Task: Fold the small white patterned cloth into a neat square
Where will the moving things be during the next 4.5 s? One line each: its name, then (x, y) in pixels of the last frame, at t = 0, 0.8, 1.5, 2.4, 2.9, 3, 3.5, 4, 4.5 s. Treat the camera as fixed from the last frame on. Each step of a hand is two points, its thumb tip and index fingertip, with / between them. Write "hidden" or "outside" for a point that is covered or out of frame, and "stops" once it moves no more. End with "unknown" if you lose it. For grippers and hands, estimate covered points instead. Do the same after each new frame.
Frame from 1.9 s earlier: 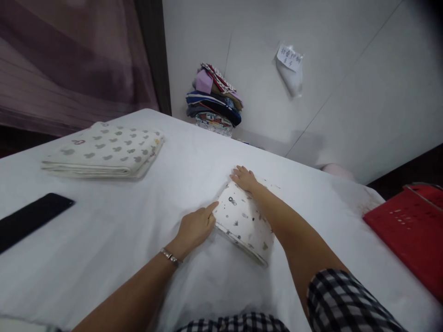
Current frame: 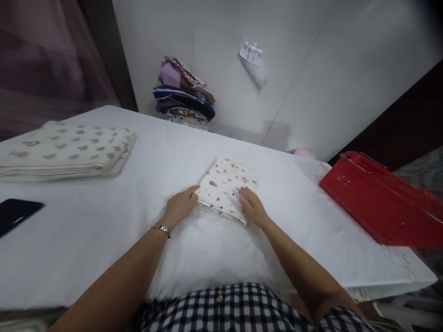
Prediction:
left hand: (193, 193)/(198, 187) (193, 194)/(190, 183) (193, 195)/(191, 193) (196, 195)/(192, 198) (196, 201)/(193, 197) (196, 202)/(193, 197) (193, 200)/(193, 196) (195, 196)/(190, 193) (192, 196)/(188, 187)
right hand: (240, 197)/(237, 190) (243, 223)/(238, 213) (220, 234)/(218, 213) (202, 203)/(202, 204) (201, 202)/(200, 204) (200, 203)/(199, 205) (200, 205)/(196, 205) (205, 210)/(199, 210) (211, 210)/(208, 212)

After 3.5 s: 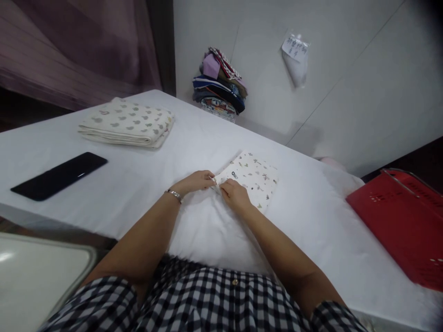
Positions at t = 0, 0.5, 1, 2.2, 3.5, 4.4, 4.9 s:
left hand: (217, 182)/(216, 180) (219, 180)/(213, 177) (215, 180)/(213, 171) (237, 182)/(236, 172) (229, 170)/(226, 166) (232, 180)/(225, 178) (235, 182)/(227, 176)
right hand: (221, 189)/(218, 188) (226, 194)/(221, 194) (231, 195)/(227, 197) (260, 173)/(265, 167) (277, 186)/(280, 185) (276, 199)/(284, 190) (265, 192)/(265, 182)

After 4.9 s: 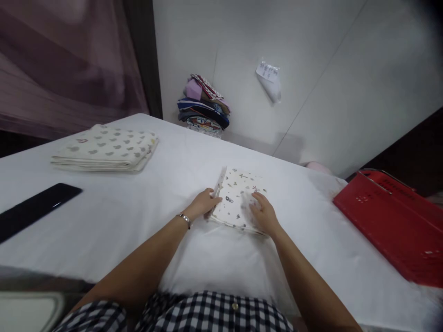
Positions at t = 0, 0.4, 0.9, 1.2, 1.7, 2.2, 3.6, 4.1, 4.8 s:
left hand: (221, 198)/(214, 192) (216, 192)/(215, 195) (219, 196)/(218, 196) (218, 195)/(217, 197) (220, 192)/(220, 193) (225, 184)/(224, 186) (227, 169)/(226, 174) unknown
right hand: (252, 205)/(251, 195) (227, 191)/(227, 191) (222, 194)/(225, 197) (225, 193)/(226, 196) (227, 191)/(230, 193) (227, 190)/(229, 194) (252, 188)/(255, 181) (220, 185)/(221, 173) (226, 197)/(224, 187)

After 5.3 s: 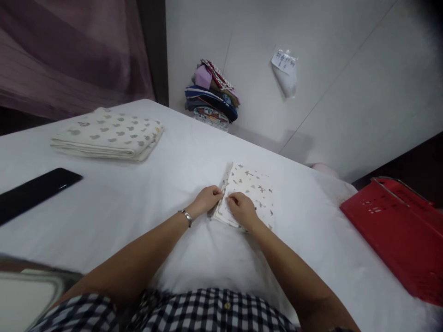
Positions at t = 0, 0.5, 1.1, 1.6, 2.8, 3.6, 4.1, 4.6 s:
right hand: (229, 198)/(228, 201) (229, 197)/(228, 201) (230, 196)/(231, 202) (229, 194)/(230, 202) (228, 193)/(227, 185) (245, 199)/(246, 189) (252, 195)/(254, 187) (248, 183)/(252, 176)

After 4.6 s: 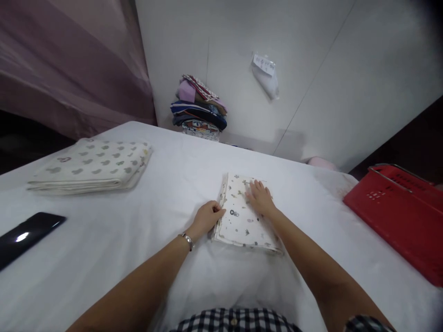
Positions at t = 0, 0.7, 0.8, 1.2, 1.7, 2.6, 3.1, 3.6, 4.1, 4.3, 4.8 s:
left hand: (224, 211)/(218, 214) (223, 211)/(218, 214) (224, 211)/(219, 214) (226, 210)/(220, 214) (223, 213)/(219, 217) (222, 238)/(217, 235) (216, 234)/(213, 236) (218, 231)/(214, 239) (219, 231)/(212, 237) (220, 230)/(214, 235) (223, 204)/(222, 210)
right hand: (246, 193)/(250, 184) (229, 186)/(232, 177) (229, 187)/(232, 178) (225, 199)/(227, 186) (233, 231)/(228, 226) (231, 234)/(226, 237) (225, 239)/(222, 238) (222, 239)/(220, 239) (261, 247)/(254, 244) (283, 247)/(278, 242) (257, 220)/(251, 217)

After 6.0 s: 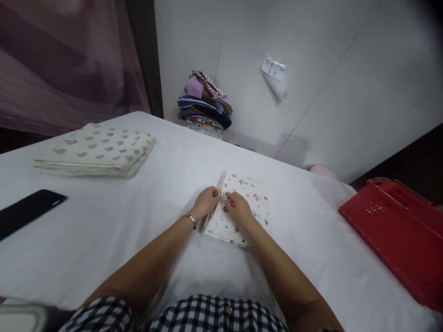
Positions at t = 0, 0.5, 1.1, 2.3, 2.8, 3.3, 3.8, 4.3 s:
left hand: (219, 197)/(218, 197) (224, 195)/(221, 193) (227, 188)/(223, 190) (222, 187)/(220, 191) (224, 188)/(222, 187) (225, 181)/(224, 184) stops
right hand: (227, 202)/(224, 195) (226, 192)/(227, 195) (228, 190)/(228, 192) (240, 195)/(245, 186) (234, 188)/(239, 180) (233, 188)/(237, 180) (229, 184)/(232, 175) (227, 186)/(230, 176)

